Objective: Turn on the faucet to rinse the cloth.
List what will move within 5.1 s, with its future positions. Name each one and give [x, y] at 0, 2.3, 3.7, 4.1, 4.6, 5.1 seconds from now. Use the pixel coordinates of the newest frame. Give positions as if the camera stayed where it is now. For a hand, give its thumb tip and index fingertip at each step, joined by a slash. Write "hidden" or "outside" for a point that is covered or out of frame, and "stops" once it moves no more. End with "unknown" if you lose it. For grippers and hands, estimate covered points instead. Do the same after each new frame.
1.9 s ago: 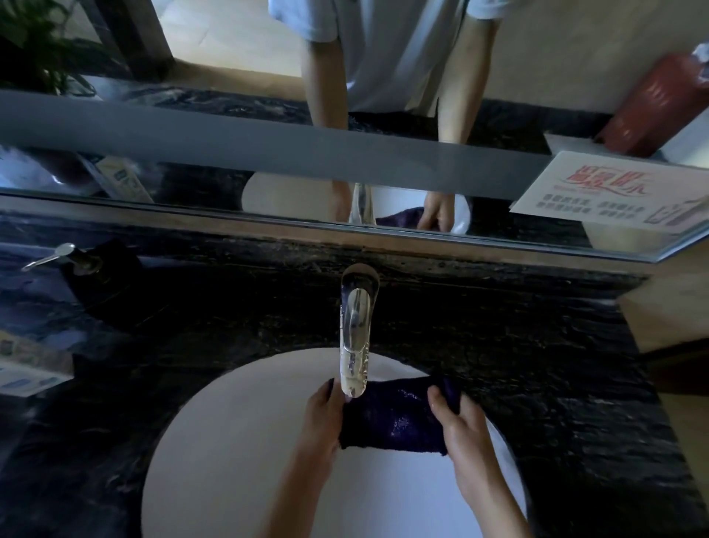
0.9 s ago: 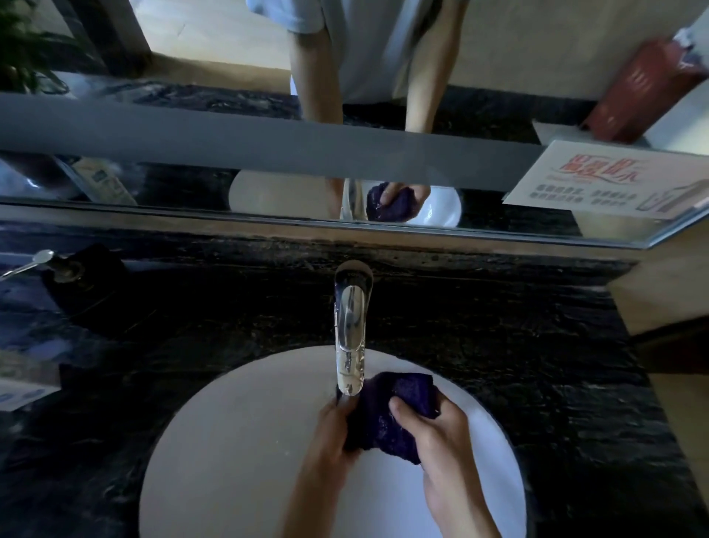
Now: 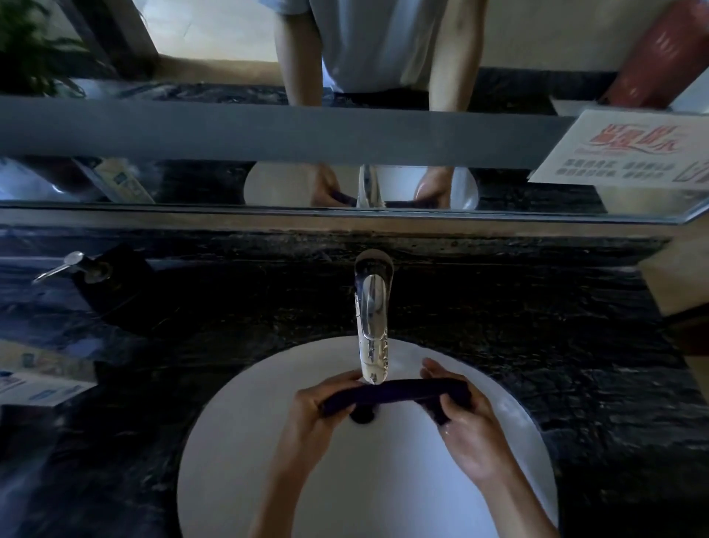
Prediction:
purple cloth: [394, 392] hidden [388, 401] [374, 397] [365, 397] [371, 399]

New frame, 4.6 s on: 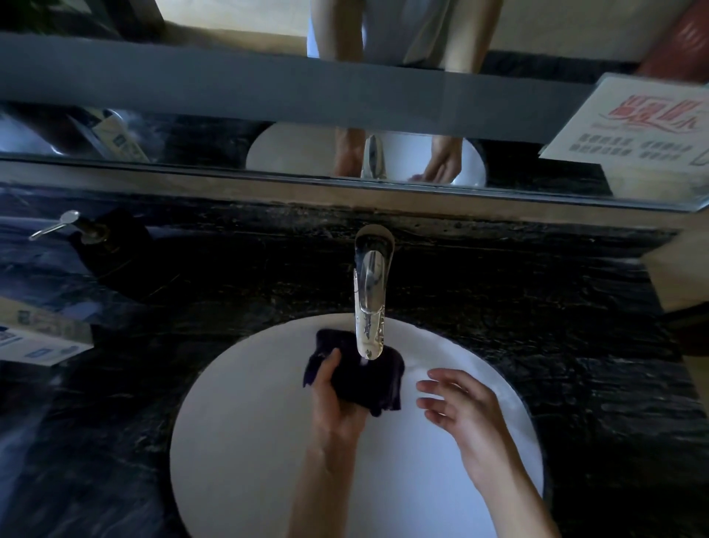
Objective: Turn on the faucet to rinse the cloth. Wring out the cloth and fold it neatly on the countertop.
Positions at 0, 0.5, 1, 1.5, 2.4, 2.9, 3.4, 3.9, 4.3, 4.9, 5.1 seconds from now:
purple cloth: [359, 374] [364, 374] [360, 375] [354, 375] [333, 401] [353, 416] [367, 427] [384, 439] [380, 421] [388, 420] [383, 424]
left hand: [343, 350]/[362, 341] [355, 342]/[379, 362] [350, 344]/[376, 354] [339, 348]/[373, 352] [334, 408]/[329, 392] [386, 478]/[339, 384] [323, 379]/[380, 410] [398, 442]/[417, 436] [408, 454]/[407, 439] [342, 383]/[409, 436] [358, 403]/[431, 464]
right hand: [436, 386]/[426, 378] [370, 304]/[370, 337] [370, 309]/[365, 332] [380, 324]/[378, 346] [364, 396]/[356, 384] [346, 407]/[348, 402] [381, 427]/[363, 388] [356, 402]/[374, 413] [365, 399]/[380, 412] [366, 372]/[369, 381] [364, 377]/[360, 391]

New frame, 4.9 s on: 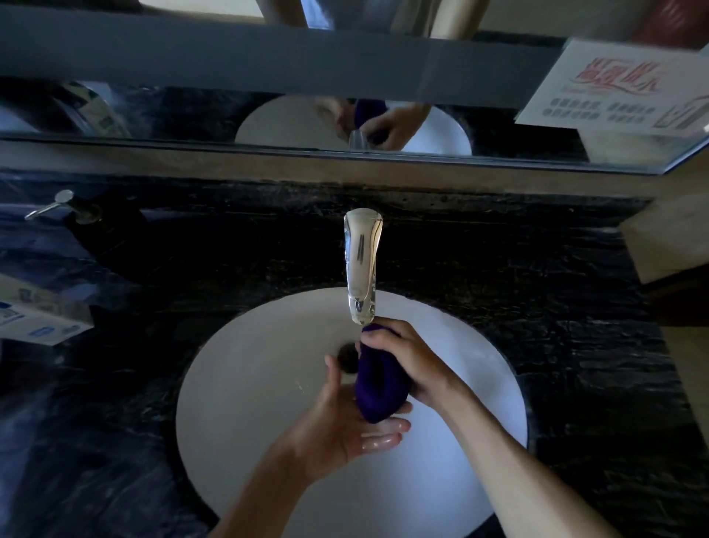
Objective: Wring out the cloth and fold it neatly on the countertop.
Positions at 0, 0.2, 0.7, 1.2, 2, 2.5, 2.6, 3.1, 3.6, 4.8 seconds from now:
purple cloth: [381, 379] [376, 384] [382, 394] [374, 400] [373, 417] [330, 471] [317, 486] [311, 535] [349, 511] [663, 510]
left hand: [337, 349]/[402, 396] [353, 365]/[422, 417] [422, 416]/[415, 407] [404, 419]/[393, 399] [387, 452]/[369, 406] [293, 445]/[296, 441] [282, 457]/[302, 454] [254, 504]/[300, 506] [324, 491]/[332, 484] [581, 514]/[591, 505]
right hand: [360, 337]/[363, 345] [358, 341]/[355, 355] [358, 369]/[383, 379] [365, 379]/[374, 379] [395, 359]/[373, 387] [371, 457]/[348, 453] [343, 493]/[332, 480] outside/[319, 533] [366, 525]/[372, 482] outside

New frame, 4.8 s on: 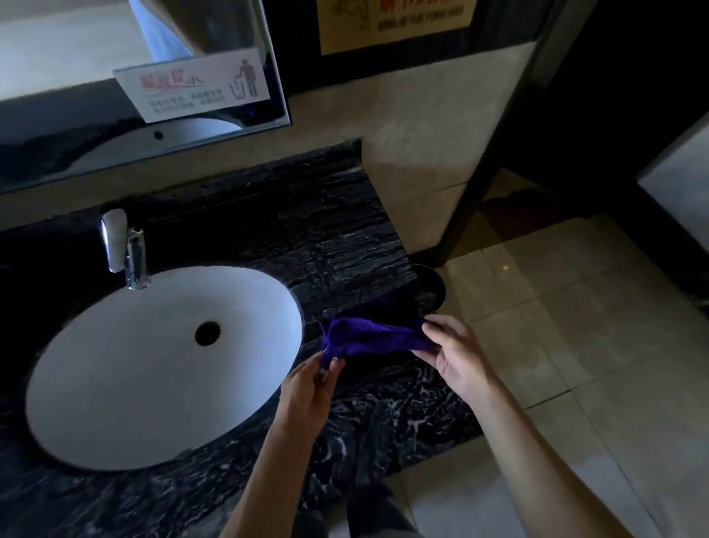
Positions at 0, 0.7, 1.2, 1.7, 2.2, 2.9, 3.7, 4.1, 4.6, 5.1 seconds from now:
purple cloth: [372, 336] [375, 346] [372, 360] [380, 397] [360, 347] [351, 360] [376, 366] [378, 361] [370, 329] [360, 301]
left hand: [324, 360]/[334, 353] [380, 419]/[364, 370] [376, 422]/[365, 417] [373, 333]/[367, 310] [307, 334]/[299, 326] [314, 382]/[305, 384] [326, 338]/[326, 325] [324, 342]/[325, 334] [306, 269]/[302, 265] [295, 225]/[292, 219]
right hand: [422, 327]/[424, 320] [430, 376]/[425, 367] [433, 372]/[436, 364] [435, 374]/[443, 376] [392, 293]/[394, 292] [391, 358]/[402, 347] [400, 317]/[398, 305] [411, 308]/[406, 302] [394, 241]/[392, 236] [370, 207]/[368, 202]

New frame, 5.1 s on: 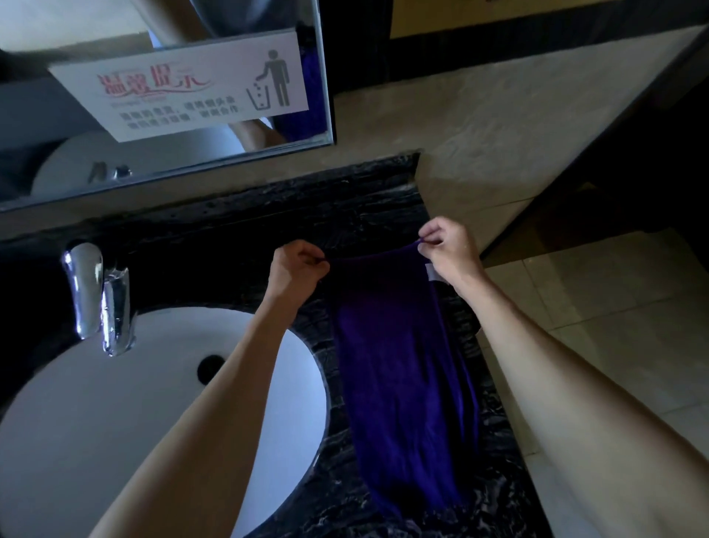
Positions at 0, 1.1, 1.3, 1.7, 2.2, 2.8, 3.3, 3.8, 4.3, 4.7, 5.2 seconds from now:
purple cloth: [402, 377] [400, 381] [404, 397] [414, 415] [420, 425] [425, 428] [421, 428] [417, 419] [417, 418] [414, 417] [411, 416]
left hand: [325, 266]/[322, 259] [394, 502]/[379, 458] [363, 489]/[369, 465] [370, 497]/[355, 480] [357, 500]/[360, 484] [379, 487]/[368, 479] [379, 489]/[367, 472] [364, 494]/[363, 476] [346, 510]/[353, 490] [343, 510]/[354, 496] [354, 492]/[344, 483]
right hand: [423, 246]/[422, 239] [464, 453]/[468, 446] [494, 471]/[484, 468] [469, 457]/[486, 458] [490, 448]/[494, 452] [494, 446]/[507, 457] [487, 447]/[494, 461] [492, 444]/[467, 447] [498, 452]/[498, 461] [493, 462]/[494, 473] [477, 449]/[488, 470]

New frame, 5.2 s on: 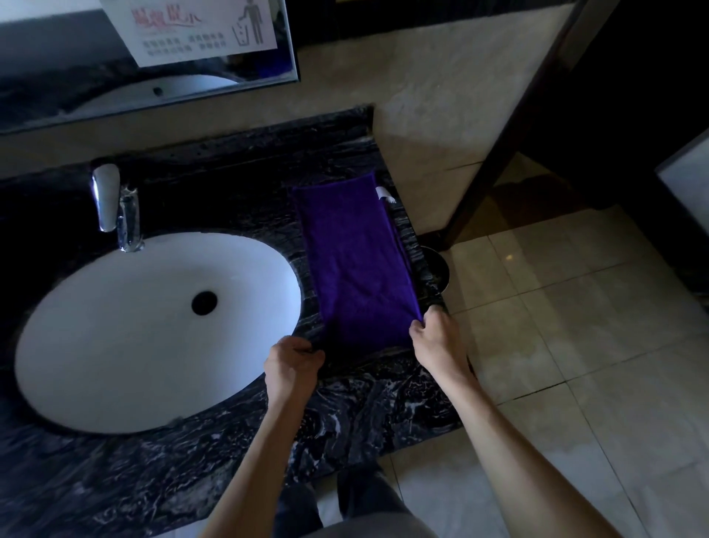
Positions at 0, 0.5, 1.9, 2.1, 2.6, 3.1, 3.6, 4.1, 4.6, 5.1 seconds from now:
left hand: [322, 353]/[314, 348] [325, 339]/[321, 356] [309, 342]/[317, 340] [304, 344]/[313, 341] [327, 364]/[325, 359] [360, 339]/[345, 303] [330, 287]/[315, 258] [297, 211]/[285, 200] [294, 210]/[295, 204] [284, 202]/[286, 193]
right hand: [419, 321]/[425, 330] [417, 323]/[421, 327] [419, 317]/[429, 321] [421, 321]/[426, 322] [437, 333]/[440, 338] [392, 327]/[401, 292] [395, 270]/[406, 248] [374, 188]/[374, 173] [373, 189]/[373, 185] [380, 183]/[379, 182]

